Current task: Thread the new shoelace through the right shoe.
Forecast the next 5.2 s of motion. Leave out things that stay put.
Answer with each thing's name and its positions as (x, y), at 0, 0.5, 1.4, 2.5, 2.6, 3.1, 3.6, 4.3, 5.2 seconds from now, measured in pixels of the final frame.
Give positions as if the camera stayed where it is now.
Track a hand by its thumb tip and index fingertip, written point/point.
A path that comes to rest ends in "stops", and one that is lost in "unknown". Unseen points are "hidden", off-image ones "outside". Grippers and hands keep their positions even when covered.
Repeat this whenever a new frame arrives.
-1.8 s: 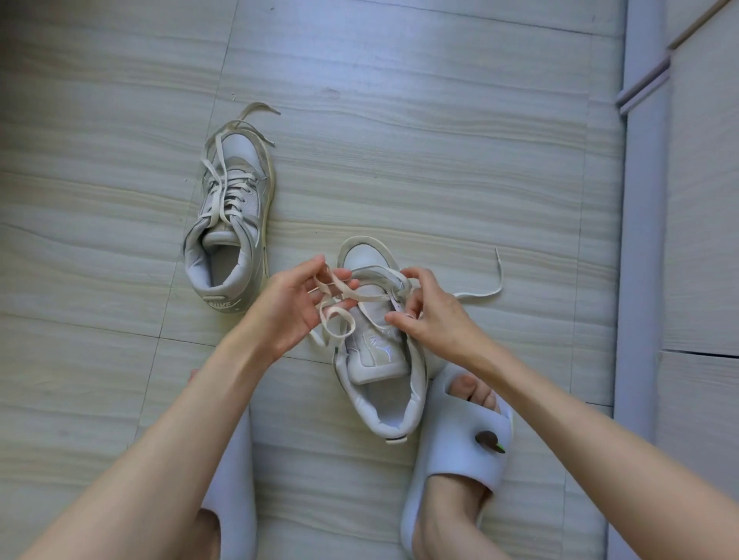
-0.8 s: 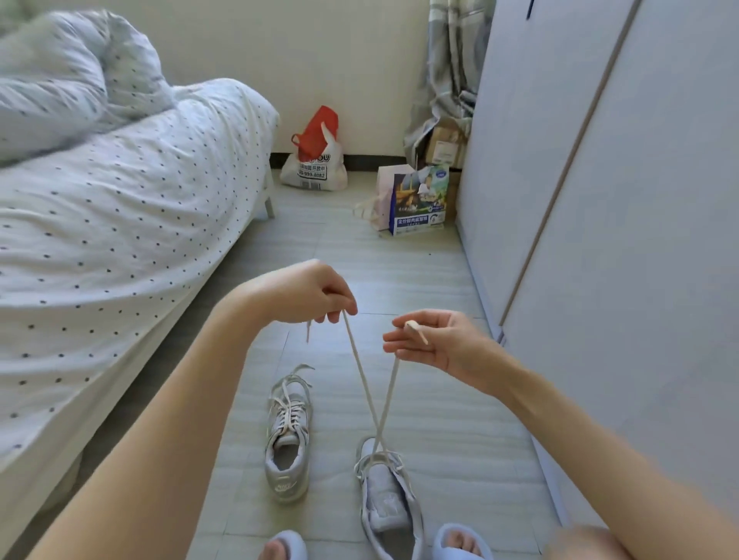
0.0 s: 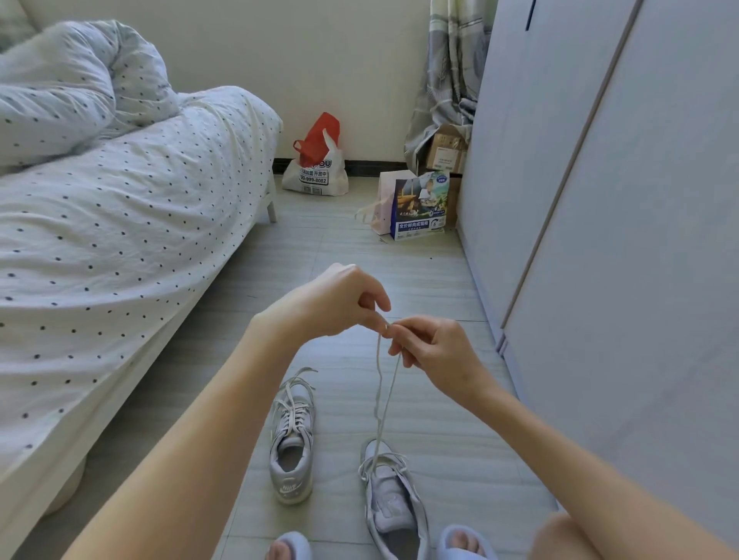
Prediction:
white and grey right sneaker: (394, 506) (394, 506) (394, 506) (393, 486) (386, 477) (350, 443) (364, 433) (393, 449) (379, 461)
flat white shoelace: (383, 398) (381, 378) (385, 375) (390, 334) (395, 327) (388, 281) (387, 254) (418, 306) (431, 419)
left hand: (388, 325)/(387, 309) (384, 300)/(395, 304) (384, 288)/(393, 295) (375, 181)/(387, 192) (378, 160)/(391, 170) (369, 29)/(390, 25) outside (298, 260)/(303, 257) (366, 438)/(361, 431)
right hand: (389, 329)/(381, 338) (399, 322)/(383, 313) (380, 333)/(376, 336) (384, 236)/(362, 241) (383, 222)/(364, 229) (381, 194)/(359, 220) (370, 255)/(371, 287) (428, 309)/(420, 328) (465, 418)/(462, 420)

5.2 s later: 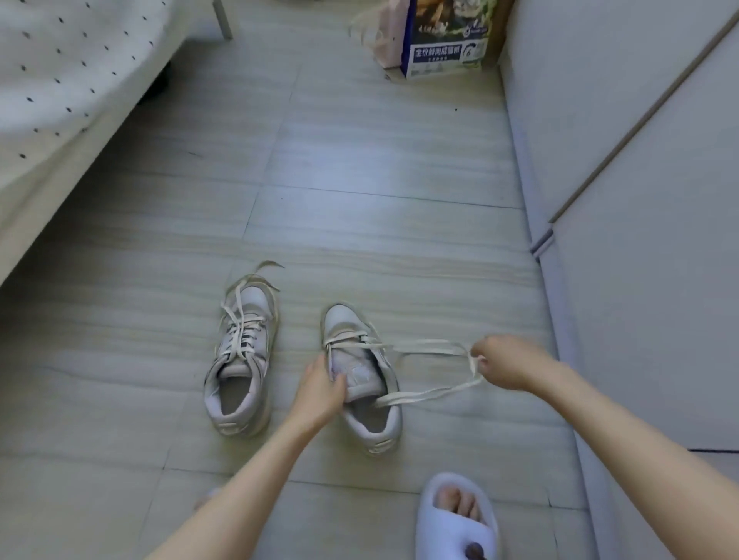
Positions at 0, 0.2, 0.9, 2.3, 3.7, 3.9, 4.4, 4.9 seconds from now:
white and grey right sneaker: (361, 376) (366, 376) (384, 407) (394, 410) (400, 417) stops
flat white shoelace: (433, 349) (394, 370) (392, 378) (405, 398) (433, 455) (426, 455) (405, 452) (395, 420)
left hand: (340, 372)/(334, 358) (337, 370)/(337, 346) (360, 403)/(361, 394) (354, 393)/(365, 391) (398, 391)/(404, 412) (391, 387)/(406, 403) (402, 425)/(415, 438) (391, 421)/(388, 431)
right hand: (482, 355)/(475, 353) (398, 360)/(400, 338) (391, 372)/(400, 380) (409, 400)/(418, 422) (411, 399)/(402, 384) (413, 396)/(403, 386) (388, 404)/(388, 423) (391, 409)/(394, 415)

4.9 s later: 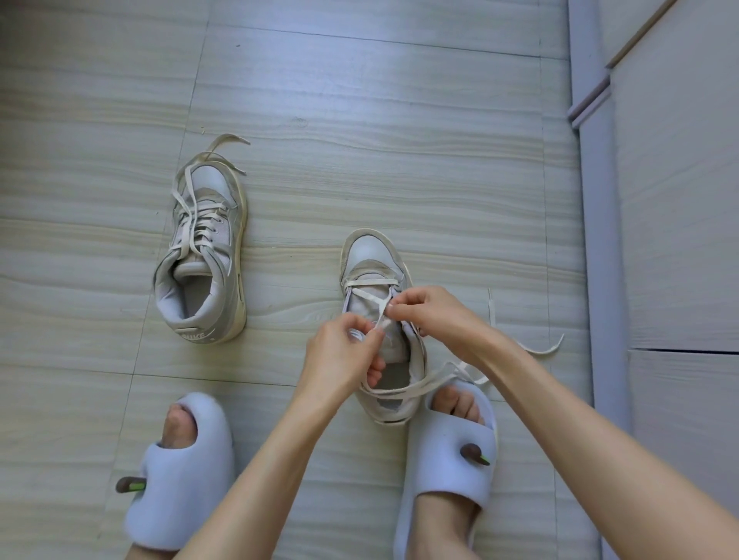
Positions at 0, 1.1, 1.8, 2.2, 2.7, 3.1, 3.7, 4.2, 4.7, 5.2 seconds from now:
white and grey right sneaker: (383, 327) (383, 327) (383, 327) (383, 327) (383, 327) (383, 327) (383, 327) (375, 359) (380, 356) (380, 356)
flat white shoelace: (387, 323) (389, 286) (384, 281) (388, 302) (387, 275) (396, 280) (385, 310) (361, 317) (376, 274) (433, 285)
left hand: (382, 325)/(378, 336) (251, 270)/(246, 294) (380, 282)/(377, 273) (377, 273)/(373, 275) (332, 249)/(340, 245) (381, 268)/(364, 289) (345, 307)/(349, 325) (352, 325)/(349, 329) (323, 293)/(327, 295) (280, 313)/(292, 312)
right hand: (383, 311)/(386, 317) (518, 288)/(523, 309) (399, 289)/(395, 273) (392, 312)/(396, 318) (410, 273)/(418, 281) (408, 284)/(424, 302) (417, 321)/(424, 324) (365, 317)/(369, 297) (392, 247)/(379, 256) (516, 200)/(486, 206)

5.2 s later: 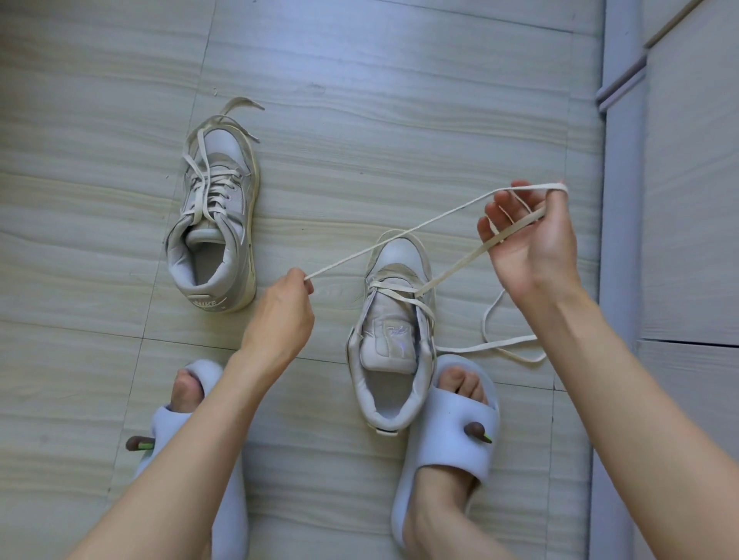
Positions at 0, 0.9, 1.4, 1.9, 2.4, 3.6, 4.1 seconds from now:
white and grey right sneaker: (393, 333) (388, 335) (388, 335) (390, 335) (392, 333) (362, 320) (373, 322)
flat white shoelace: (450, 266) (411, 258) (408, 263) (408, 265) (417, 299) (368, 284) (408, 307)
left hand: (293, 286)/(304, 286) (357, 288)/(352, 284) (365, 289)/(354, 292) (369, 313)/(375, 294) (361, 309)/(366, 286) (329, 303)/(329, 291) (342, 299)/(343, 292)
right hand: (543, 181)/(512, 186) (385, 292)/(381, 290) (379, 299)/(371, 295) (384, 300)/(377, 296) (501, 302)/(514, 300) (389, 281)/(394, 288) (434, 322)/(439, 333)

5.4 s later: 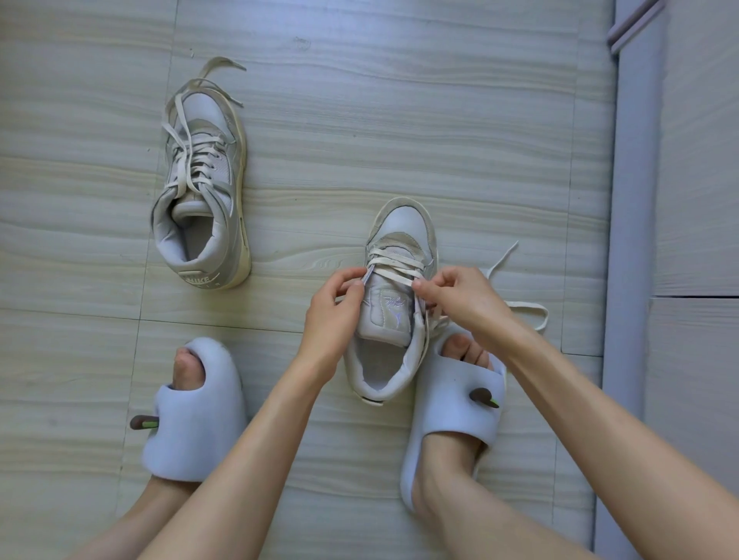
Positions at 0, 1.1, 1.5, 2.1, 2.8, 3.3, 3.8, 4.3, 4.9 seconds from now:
white and grey right sneaker: (389, 303) (401, 297) (404, 297) (415, 289) stops
flat white shoelace: (406, 275) (421, 286) (423, 272) (487, 249) (504, 238) (469, 184) (434, 207) (434, 204) (429, 270)
left hand: (359, 280)/(373, 269) (401, 305)/(401, 297) (416, 309)/(401, 288) (460, 275)/(482, 259) (478, 241)/(490, 231) (418, 164)/(422, 125) (354, 158)/(375, 132) (365, 204)/(356, 195) (404, 273)/(406, 266)
right hand: (409, 280)/(427, 298) (427, 282)/(424, 284) (424, 266)/(426, 275) (545, 236)/(512, 258) (587, 223)/(553, 255) (540, 253)/(519, 270) (512, 288)/(500, 300) (502, 247)/(468, 278) (429, 264)/(430, 269)

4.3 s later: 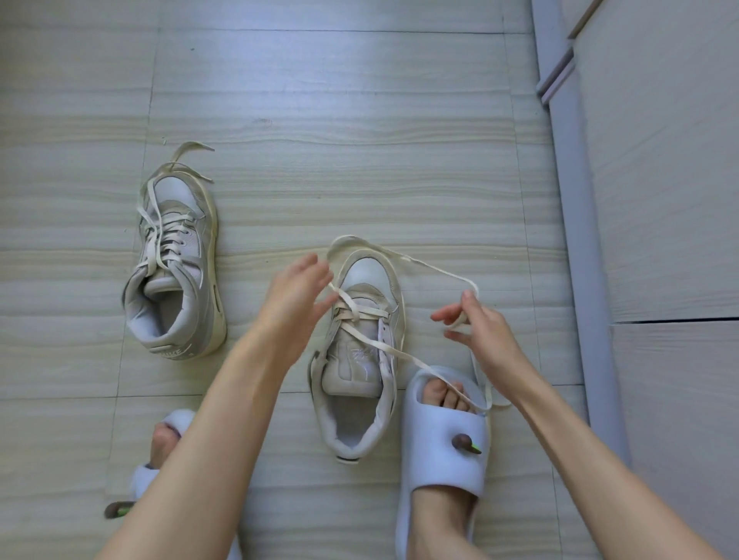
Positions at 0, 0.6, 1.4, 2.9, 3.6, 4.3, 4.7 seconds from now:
flat white shoelace: (393, 256) (396, 319) (402, 320) (401, 326) (412, 322) (416, 300) (394, 317)
left hand: (326, 264)/(319, 255) (373, 324)/(375, 316) (378, 322)/(379, 314) (376, 328)/(372, 327) (360, 333)/(360, 331) (357, 331)/(359, 330) (303, 297)/(312, 305)
right hand: (463, 289)/(434, 323) (395, 313)/(396, 318) (402, 317)/(403, 321) (400, 319)/(399, 327) (453, 262)/(447, 269) (511, 189)/(499, 177) (486, 270)/(485, 262)

